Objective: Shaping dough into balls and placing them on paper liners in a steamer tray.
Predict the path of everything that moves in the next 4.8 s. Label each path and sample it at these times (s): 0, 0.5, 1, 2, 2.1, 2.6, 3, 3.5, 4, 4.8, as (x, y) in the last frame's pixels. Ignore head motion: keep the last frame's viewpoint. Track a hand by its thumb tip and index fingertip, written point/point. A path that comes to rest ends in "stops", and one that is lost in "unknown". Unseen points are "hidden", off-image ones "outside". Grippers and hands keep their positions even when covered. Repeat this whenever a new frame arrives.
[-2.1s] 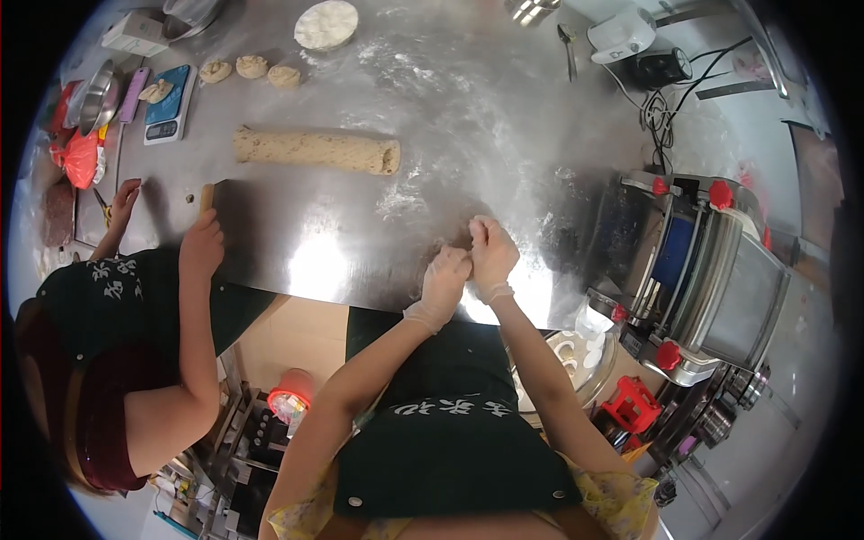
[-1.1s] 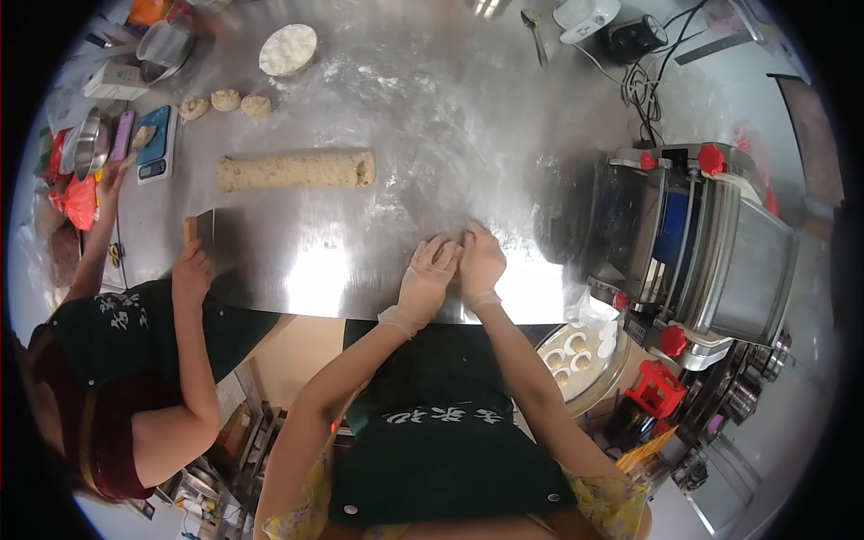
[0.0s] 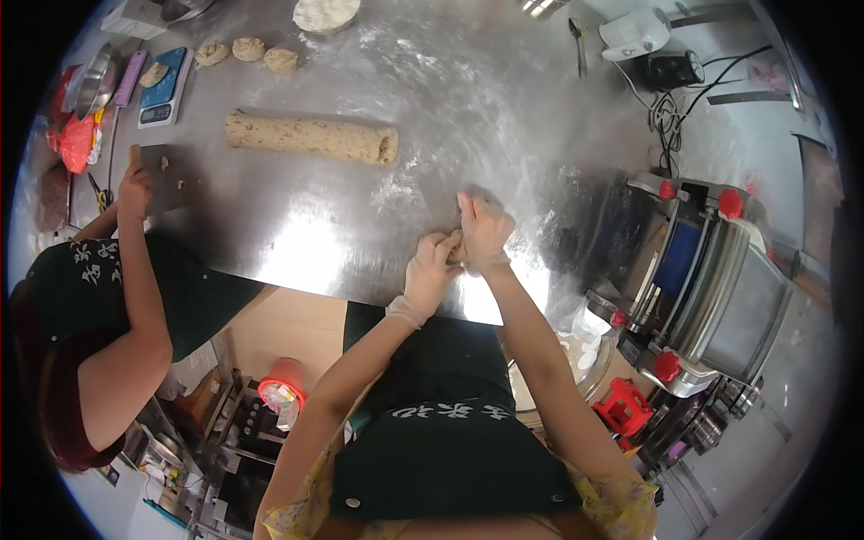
speckled dough ball: (456, 248) (465, 247) (470, 260) (475, 270) (473, 270) (465, 267) (454, 263) (466, 258) (477, 258) (488, 238)
left hand: (459, 261)/(457, 248) (460, 260)/(459, 241) (468, 274)/(472, 269) (461, 276)/(477, 261) (456, 280)/(473, 261) (467, 301)/(470, 280) (464, 280)/(456, 262) (469, 271)/(471, 253) (471, 268)/(473, 250) (480, 250)/(487, 223)
right hand: (459, 201)/(468, 214) (479, 210)/(482, 225) (483, 231)/(488, 236) (496, 247)/(489, 246) (490, 247)/(493, 242) (498, 263)/(491, 259) (445, 234)/(455, 235) (469, 213)/(479, 228) (489, 221)/(490, 237) (511, 211)/(506, 222)

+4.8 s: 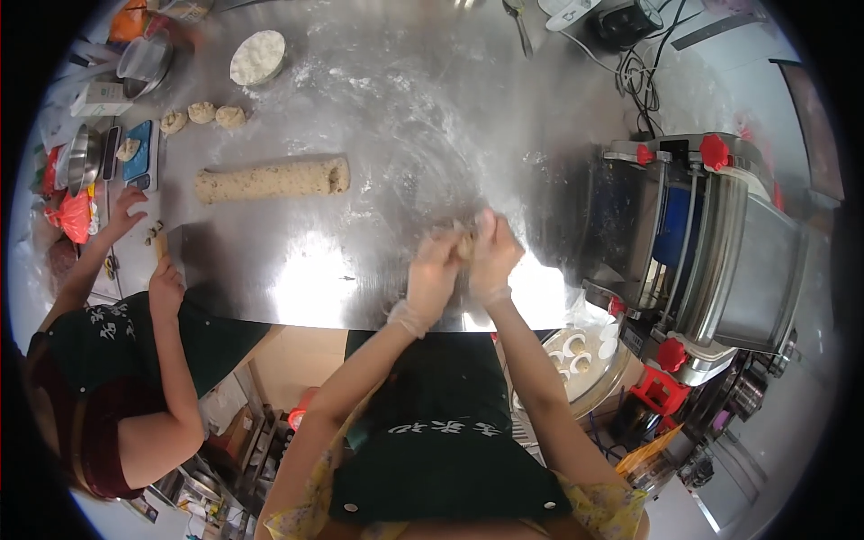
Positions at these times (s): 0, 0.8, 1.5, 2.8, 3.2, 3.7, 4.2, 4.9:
speckled dough ball: (464, 246) (460, 228) (460, 253) hidden (486, 270) (488, 295) (497, 301) (490, 289)
left hand: (460, 259)/(460, 230) (452, 243)/(459, 213) (454, 272)/(462, 236) (468, 262)/(472, 232) (509, 284)/(493, 226) (508, 308)/(514, 236) (507, 300)/(525, 242) (502, 272)/(485, 210)
right hand: (483, 214)/(481, 226) (474, 193)/(477, 207) (479, 224)/(480, 237) (520, 255)/(512, 253) (524, 245)/(493, 200) (538, 256)/(465, 214) (551, 253)/(476, 219) (545, 268)/(496, 208)

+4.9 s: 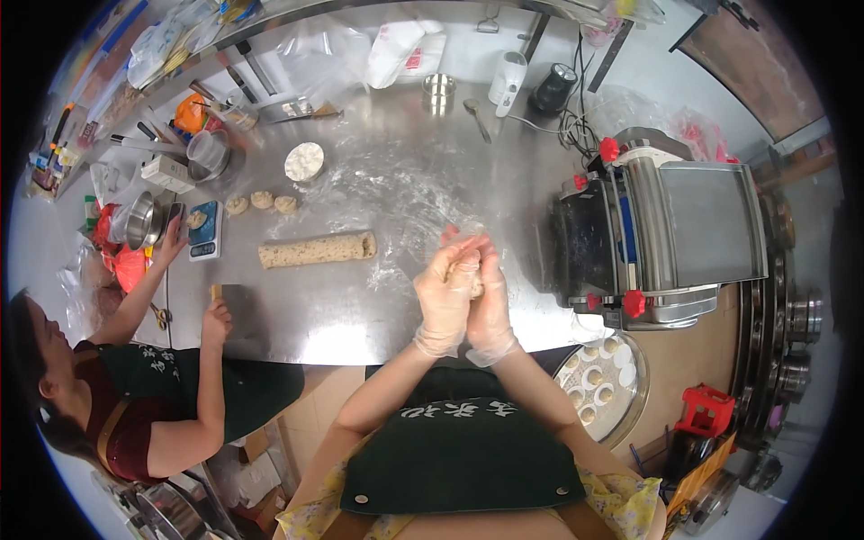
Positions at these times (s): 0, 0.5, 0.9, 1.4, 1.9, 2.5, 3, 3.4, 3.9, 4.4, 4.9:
speckled dough ball: (471, 281) (467, 275) (465, 270) (476, 275) (484, 271) (456, 290) (441, 339) (431, 317) (420, 289) stops
left hand: (476, 268)/(461, 236) (474, 253)/(470, 234) (482, 258)/(469, 228) (484, 260)/(471, 228) (490, 259)/(468, 227) (476, 294)/(466, 256) (441, 324)/(439, 302) (382, 308)/(368, 289) (408, 305)/(402, 282) (427, 289)/(418, 263) (411, 297)/(410, 274)
right hand: (496, 250)/(464, 230) (497, 248)/(466, 226) (498, 242)/(457, 230) (491, 245)/(467, 228) (505, 233)/(470, 229) (466, 260)/(433, 260) (451, 313)/(436, 309) (413, 292)/(429, 261) (449, 276)/(452, 261) (443, 280)/(437, 261) unknown

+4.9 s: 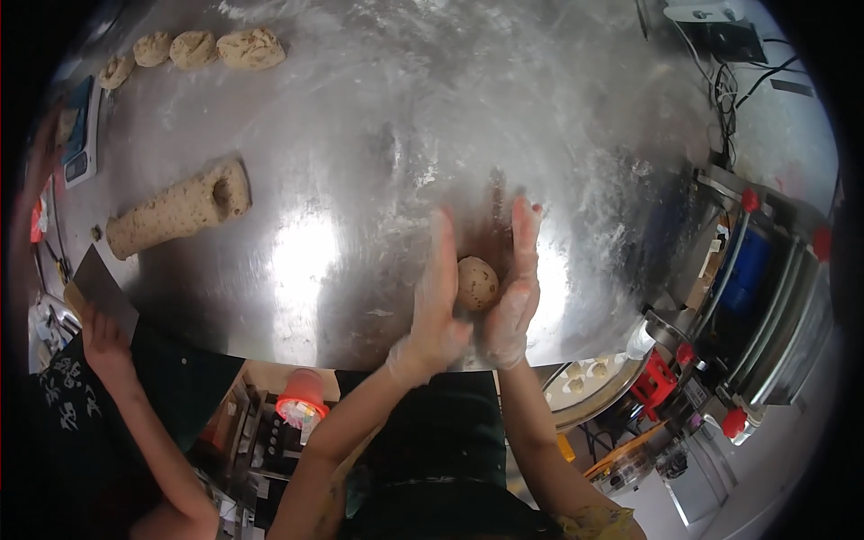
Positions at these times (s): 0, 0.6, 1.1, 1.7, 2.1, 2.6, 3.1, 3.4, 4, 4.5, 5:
speckled dough ball: (475, 283) (477, 294) (476, 296) (475, 297) (475, 299) (475, 301) (472, 299) (478, 295) (482, 292) (594, 386) (617, 328)
left hand: (470, 313)/(453, 219) (478, 319)/(453, 221) (490, 303)/(471, 202) (475, 281)/(439, 196) (473, 300)/(444, 205) (477, 327)/(453, 221) (474, 304)/(443, 194) (437, 326)/(401, 248) (399, 286)/(403, 252) (343, 215)/(341, 191) (304, 193)/(285, 169)

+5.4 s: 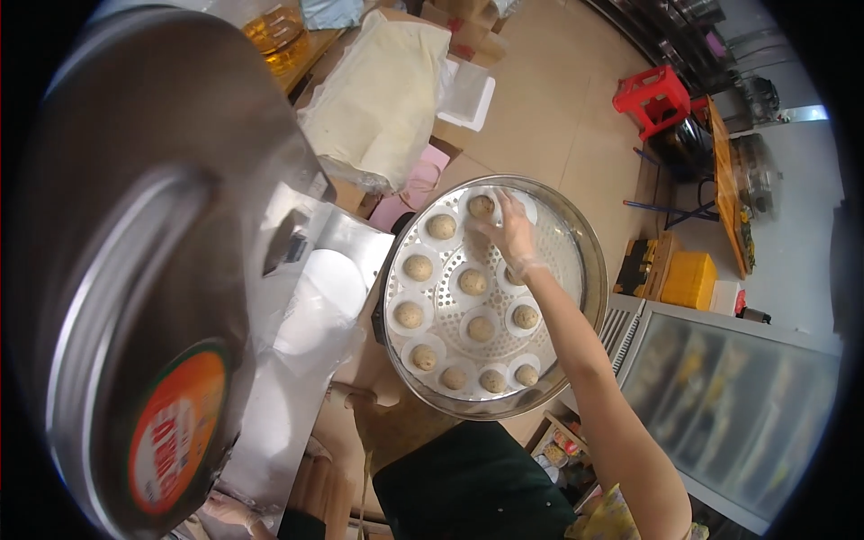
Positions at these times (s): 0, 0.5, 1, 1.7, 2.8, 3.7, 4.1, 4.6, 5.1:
speckled dough ball: (151, 489) (151, 489) (151, 489) (195, 484) (219, 495) (209, 482) (217, 482) (226, 482) (220, 493)
left hand: (207, 492)/(202, 490) (218, 481)/(211, 477) (194, 477)/(186, 482) (211, 463)/(194, 468) (238, 489)/(227, 485) (215, 476)/(202, 471) (255, 483)/(232, 470) (250, 468)/(229, 475) (247, 473)/(225, 476)
right hand: (484, 224)/(497, 192) (398, 449)/(383, 421) (277, 499)/(264, 476) (254, 489)/(247, 466) (217, 468)/(211, 460) (205, 436)/(209, 430) (217, 460)/(207, 451) (222, 448)/(229, 442) (203, 467)/(215, 460)

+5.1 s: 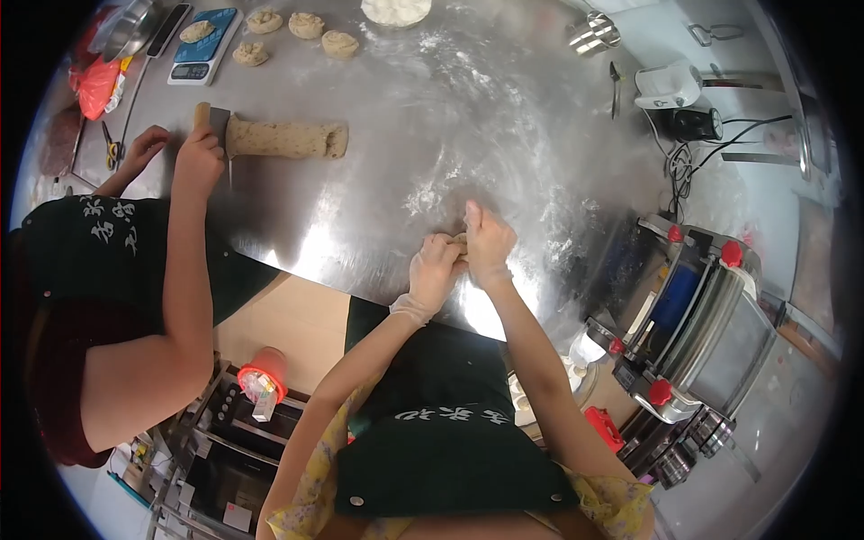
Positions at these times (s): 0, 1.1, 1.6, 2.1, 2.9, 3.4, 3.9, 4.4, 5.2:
speckled dough ball: (459, 250) (479, 249) (484, 265) (480, 273) (465, 270) (451, 263) (464, 254) (479, 259) (491, 283)
left hand: (464, 267)/(465, 247) (472, 261)/(476, 252) (478, 255)/(483, 245) (464, 287)/(483, 271) (457, 300)/(467, 278) (463, 282)/(454, 257) (466, 268)/(464, 253) (472, 272)/(476, 254) (483, 302)/(501, 281)
right hand: (462, 209)/(471, 227) (496, 225)/(497, 233) (526, 239)/(518, 236) (503, 247)/(502, 245) (498, 265)/(492, 260) (452, 225)/(461, 231) (469, 213)/(478, 231) (495, 230)/(491, 245) (512, 264)/(505, 270)

